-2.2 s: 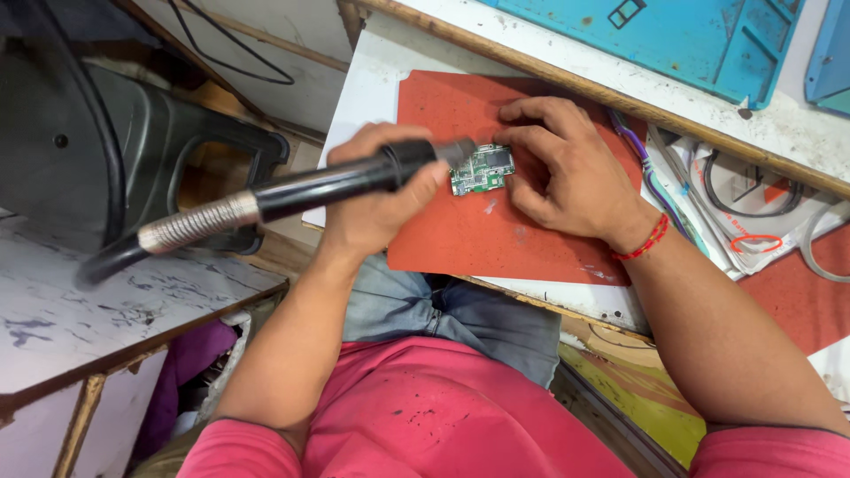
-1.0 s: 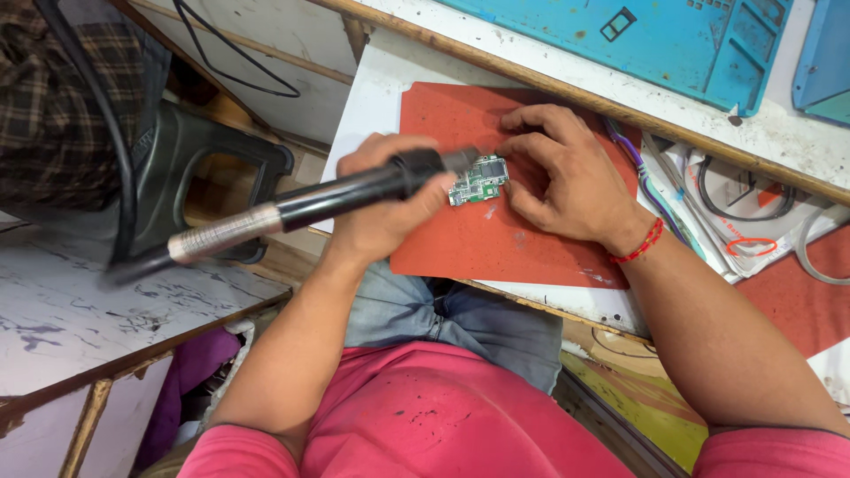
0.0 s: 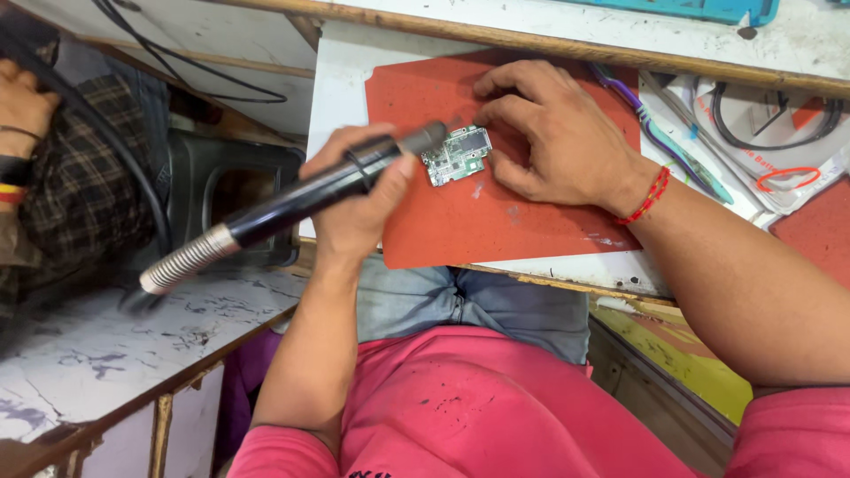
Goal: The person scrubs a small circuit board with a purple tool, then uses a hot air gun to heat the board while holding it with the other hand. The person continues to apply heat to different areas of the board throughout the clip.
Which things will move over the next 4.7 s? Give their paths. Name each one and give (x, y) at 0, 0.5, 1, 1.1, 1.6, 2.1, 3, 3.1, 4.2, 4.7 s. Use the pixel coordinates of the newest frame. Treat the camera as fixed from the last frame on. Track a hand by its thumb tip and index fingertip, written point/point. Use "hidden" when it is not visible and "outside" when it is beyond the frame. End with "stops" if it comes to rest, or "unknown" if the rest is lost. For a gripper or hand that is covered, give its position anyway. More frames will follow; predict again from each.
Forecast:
black hot air gun: (299, 203) (315, 199) (308, 200) (312, 204) (273, 218) (272, 204) (256, 212) (254, 217) (275, 214) (267, 206)
left hand: (412, 160)/(389, 135) (421, 166)/(401, 136) (408, 162)/(389, 140) (421, 175)/(399, 140) (397, 159)/(373, 133) (384, 153)/(362, 126) (367, 149)/(349, 129) (371, 154)/(351, 133) (392, 162)/(365, 140) (382, 152)/(355, 129)
right hand: (495, 158)/(484, 122) (504, 155)/(492, 122) (502, 155)/(496, 120) (505, 149)/(500, 114) (482, 136)/(466, 101) (477, 140)/(458, 106) (476, 135)/(460, 103) (477, 131)/(463, 98) (464, 150)/(444, 96) (469, 151)/(446, 106)

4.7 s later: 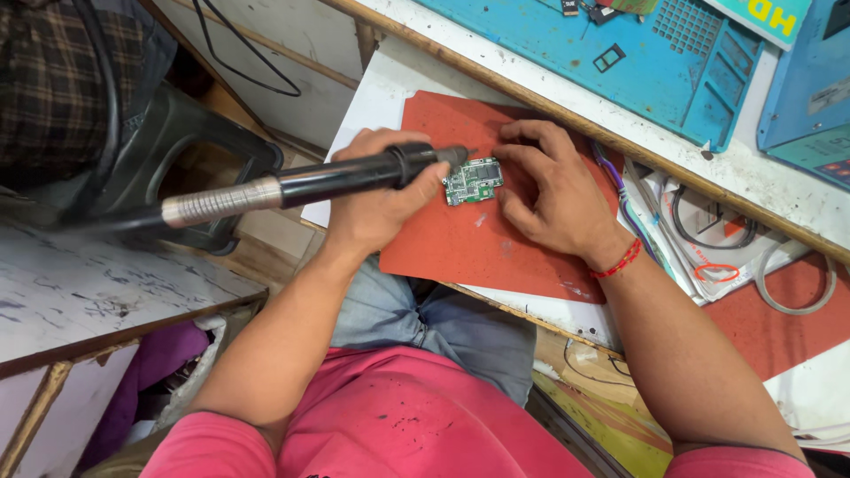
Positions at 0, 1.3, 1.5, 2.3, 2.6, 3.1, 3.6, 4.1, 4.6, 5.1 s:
black hot air gun: (321, 183) (324, 194) (322, 186) (321, 195) (328, 202) (315, 190) (319, 194) (309, 184) (310, 195) (331, 188)
left hand: (443, 170)/(423, 145) (444, 178)/(428, 143) (440, 163)/(422, 132) (449, 190)/(433, 159) (452, 202)/(438, 169) (443, 181)/(427, 161) (445, 175)/(428, 153) (430, 153)/(411, 135) (429, 160)/(411, 142) (445, 171)/(430, 152)
right hand: (505, 195)/(498, 153) (505, 189)/(504, 155) (505, 191)/(503, 156) (504, 186)/(503, 153) (504, 185)/(502, 152) (504, 183)/(502, 152) (507, 184)/(504, 151) (511, 179)/(512, 151) (503, 196)/(504, 143) (526, 199)/(523, 150)

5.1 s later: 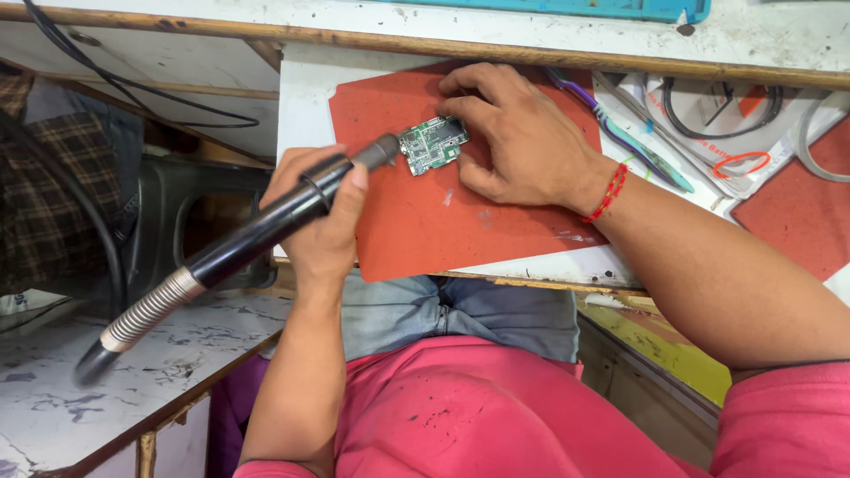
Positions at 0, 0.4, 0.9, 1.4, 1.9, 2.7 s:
black hot air gun: (252, 239) (259, 243) (276, 242) (243, 229) (230, 241) (341, 233)
left hand: (363, 171)/(344, 154) (371, 174)/(345, 154) (396, 196)/(365, 159) (370, 204)/(337, 165) (360, 186)/(325, 165) (432, 208)/(388, 160)
right hand: (470, 158)/(442, 108) (467, 160)/(439, 116) (458, 170)/(432, 123) (454, 152)/(453, 117) (457, 136)/(450, 116) (412, 203)/(371, 126)

